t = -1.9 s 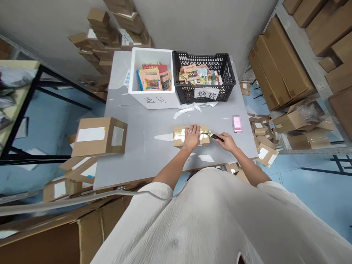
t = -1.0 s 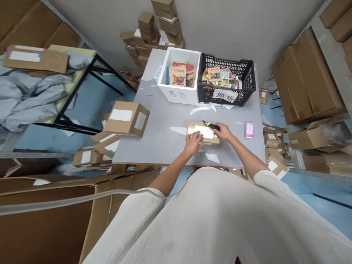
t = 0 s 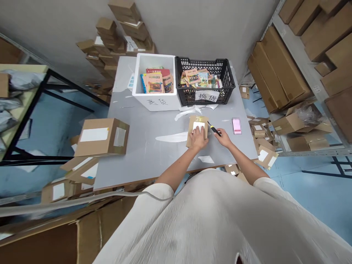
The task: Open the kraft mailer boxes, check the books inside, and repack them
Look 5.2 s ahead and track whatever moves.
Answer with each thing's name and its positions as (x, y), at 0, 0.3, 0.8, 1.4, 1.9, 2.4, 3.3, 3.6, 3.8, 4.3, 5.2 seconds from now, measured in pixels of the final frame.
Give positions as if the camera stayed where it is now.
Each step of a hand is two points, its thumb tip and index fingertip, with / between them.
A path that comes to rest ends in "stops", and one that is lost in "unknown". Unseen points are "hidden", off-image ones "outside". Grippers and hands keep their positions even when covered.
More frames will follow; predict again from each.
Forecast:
small kraft mailer box: (198, 131) (195, 134) (193, 137) (192, 138) (192, 138) (192, 137) (193, 136) (193, 137) (193, 138) (201, 141) (201, 132)
black and yellow utility knife: (215, 130) (212, 130) (216, 133) (214, 133) (218, 139) (218, 134) (223, 130) (217, 133) (212, 133) (218, 129) (218, 132)
left hand: (207, 139)/(204, 126) (197, 144)/(203, 130) (200, 145)/(204, 136) (200, 145)/(205, 137) (200, 145)/(204, 136) (198, 136)/(202, 127) (200, 136)/(201, 128) (201, 140)/(199, 131) (192, 147)/(187, 134) (193, 143)/(187, 133) (190, 142)/(185, 132)
right hand: (213, 132)/(215, 131) (212, 132)/(213, 132) (217, 133)/(217, 136) (217, 132)/(215, 132) (220, 139)/(221, 140) (221, 136)/(219, 137) (223, 134)/(222, 129) (217, 136)/(217, 133) (212, 137)/(212, 134) (217, 131)/(218, 130) (217, 134)/(219, 135)

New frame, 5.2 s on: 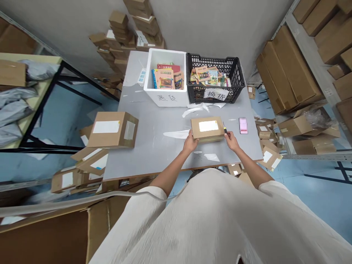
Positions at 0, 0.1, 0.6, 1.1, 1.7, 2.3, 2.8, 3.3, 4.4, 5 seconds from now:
black and yellow utility knife: (225, 131) (227, 129) (227, 127) (210, 128) (204, 127) (203, 126) (206, 126) (207, 126) (214, 126) (225, 129)
left hand: (197, 139)/(192, 128) (197, 136)/(192, 127) (196, 137)/(195, 129) (199, 142)/(203, 133) (199, 142)/(202, 132) stops
right hand: (224, 133)/(225, 133) (226, 130)/(226, 130) (225, 127)/(225, 127) (213, 128)/(211, 129) (205, 127)/(204, 128) (204, 127)/(204, 129) (207, 126)/(208, 128) (207, 127)/(207, 129) (213, 128)/(215, 130) (227, 129)/(229, 133)

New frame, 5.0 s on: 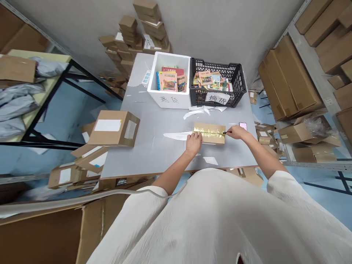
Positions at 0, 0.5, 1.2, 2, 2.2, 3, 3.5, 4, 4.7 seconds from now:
black and yellow utility knife: (225, 133) (238, 134) (234, 136) (225, 131) (228, 131) (232, 136) (229, 137) (235, 132) (215, 126)
left hand: (201, 140)/(201, 133) (200, 139)/(200, 134) (214, 141)/(215, 132) (213, 142)/(216, 134) (213, 143)/(216, 134) (213, 133)/(216, 126) (214, 132)/(217, 123) (214, 133)/(215, 125) (206, 142)/(207, 136)
right hand: (227, 133)/(229, 137) (241, 135)/(241, 138) (236, 137)/(237, 140) (229, 129)/(227, 131) (231, 131)/(229, 132) (235, 137)/(233, 138) (231, 140)/(228, 135) (236, 136)/(235, 131) (216, 130)/(215, 127)

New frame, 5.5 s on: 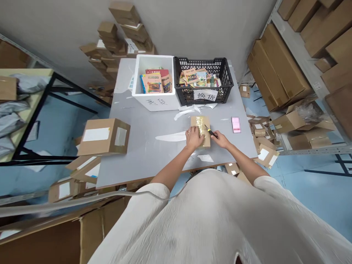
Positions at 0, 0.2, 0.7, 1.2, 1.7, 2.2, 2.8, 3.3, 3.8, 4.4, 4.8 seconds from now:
black and yellow utility knife: (211, 133) (215, 128) (215, 130) (219, 133) (218, 133) (218, 135) (217, 136) (217, 133) (219, 135) (221, 139) (219, 139)
left hand: (203, 134)/(200, 127) (210, 136)/(204, 125) (202, 142)/(207, 130) (204, 144)/(206, 135) stops
right hand: (211, 136)/(212, 134) (215, 132)/(216, 131) (213, 131)/(215, 132) (220, 132)/(220, 135) (221, 133)/(219, 133) (220, 136)/(222, 139) (220, 138)/(222, 140) (221, 133)/(218, 133) (222, 136)/(221, 138) (222, 139)/(220, 141) (220, 139)/(219, 142)

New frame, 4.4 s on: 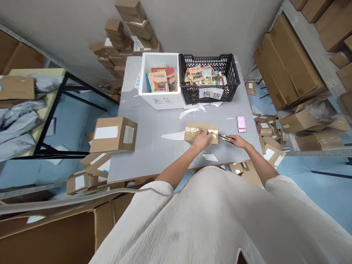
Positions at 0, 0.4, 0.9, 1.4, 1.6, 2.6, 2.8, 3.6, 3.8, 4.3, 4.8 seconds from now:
black and yellow utility knife: (226, 138) (224, 138) (228, 139) (224, 137) (224, 138) (235, 131) (231, 132) (229, 135) (230, 136) (227, 139) (222, 143)
left hand: (209, 144)/(212, 135) (208, 143)/(212, 135) (211, 142)/(212, 130) (206, 133)/(212, 124) (208, 132)/(211, 122) (209, 131)/(210, 125) (209, 132)/(210, 126) (190, 147)/(191, 140) (190, 146)/(191, 140) (191, 139)/(188, 128) (191, 140)/(193, 131)
right hand: (227, 139)/(225, 140) (225, 139)/(224, 141) (228, 138)/(227, 139) (226, 141)/(223, 135) (226, 141)/(223, 135) (235, 134)/(236, 129) (230, 135)/(231, 132) (229, 139)/(230, 137) (227, 139)/(230, 137) (219, 131)/(220, 125) (213, 122)/(213, 120)

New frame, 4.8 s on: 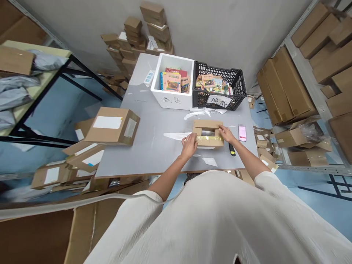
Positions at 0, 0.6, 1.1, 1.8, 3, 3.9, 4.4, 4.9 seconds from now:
small kraft mailer box: (208, 135) (208, 139) (208, 139) (208, 139) (201, 140) (201, 142) (200, 141) (199, 140)
clear plastic bag with pink strip: hidden (207, 138) (207, 138) (207, 138) (196, 138) (203, 130) (233, 124) (229, 140)
left hand: (195, 142)/(197, 134) (198, 149)/(201, 148) (197, 150)/(200, 141) (199, 149)/(199, 127) (194, 151)/(191, 128) (193, 150)/(191, 128) (193, 150)/(190, 128) (190, 151)/(188, 128)
right hand: (218, 128)/(218, 126) (216, 136)/(216, 128) (212, 138)/(215, 126) (223, 135)/(224, 123) (199, 138)/(197, 137) (211, 123)/(210, 124) (245, 123)/(244, 124) (238, 137)/(237, 138)

